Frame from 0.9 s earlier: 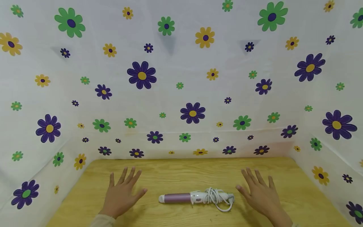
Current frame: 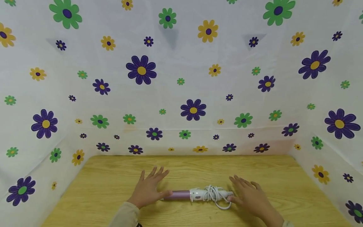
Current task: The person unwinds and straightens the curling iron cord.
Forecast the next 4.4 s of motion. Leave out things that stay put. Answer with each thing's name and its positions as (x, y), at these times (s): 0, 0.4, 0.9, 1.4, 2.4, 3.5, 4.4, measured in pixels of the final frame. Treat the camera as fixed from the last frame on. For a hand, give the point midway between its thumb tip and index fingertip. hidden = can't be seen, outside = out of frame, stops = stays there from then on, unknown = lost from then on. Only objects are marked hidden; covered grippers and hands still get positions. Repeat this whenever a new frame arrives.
left hand: (172, 178) (180, 181) (181, 191) (180, 196) (177, 195) (175, 192) (175, 191)
right hand: (228, 184) (228, 191) (226, 194) (227, 198) (226, 195) (222, 198) (221, 195)

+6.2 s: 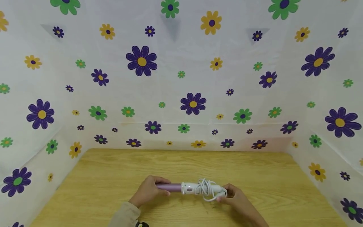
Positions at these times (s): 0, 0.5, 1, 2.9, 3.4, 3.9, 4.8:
pink and white curling iron with cord: (189, 189) (188, 188) (188, 187) (188, 184) (188, 186) (188, 187) (187, 180)
left hand: (173, 186) (172, 186) (171, 185) (171, 184) (171, 184) (170, 183) (169, 179)
right hand: (218, 193) (221, 192) (220, 189) (224, 189) (223, 190) (220, 189) (214, 190)

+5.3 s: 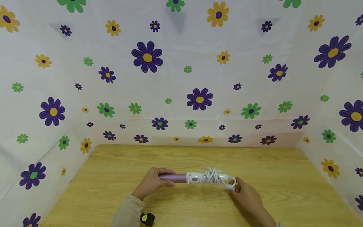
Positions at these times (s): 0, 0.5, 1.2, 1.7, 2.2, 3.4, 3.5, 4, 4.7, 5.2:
pink and white curling iron with cord: (194, 178) (194, 182) (187, 174) (186, 174) (186, 179) (187, 173) (187, 174) (187, 174) (188, 173) (183, 175)
left hand: (177, 176) (176, 178) (170, 173) (168, 173) (168, 176) (169, 174) (170, 174) (169, 173) (169, 173) (164, 173)
right hand: (229, 185) (238, 178) (256, 181) (281, 182) (282, 184) (248, 167) (239, 166) (218, 171) (225, 172) (231, 167)

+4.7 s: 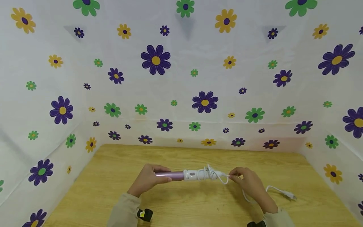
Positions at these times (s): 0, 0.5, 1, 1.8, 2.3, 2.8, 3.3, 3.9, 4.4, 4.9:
right hand: (228, 174) (234, 170) (248, 176) (242, 176) (238, 170) (249, 174) (258, 187) (255, 184) (251, 179) (230, 185)

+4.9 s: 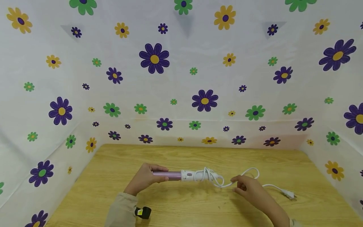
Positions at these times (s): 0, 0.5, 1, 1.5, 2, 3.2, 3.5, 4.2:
right hand: (231, 183) (229, 181) (237, 175) (247, 173) (254, 179) (254, 180) (242, 180) (227, 183)

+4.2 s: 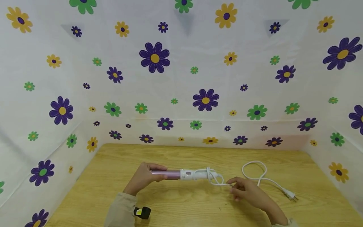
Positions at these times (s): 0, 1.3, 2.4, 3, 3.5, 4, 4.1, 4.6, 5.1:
right hand: (228, 184) (255, 177) (256, 177) (234, 181) (229, 183) (234, 177) (234, 175) (246, 171) (252, 177)

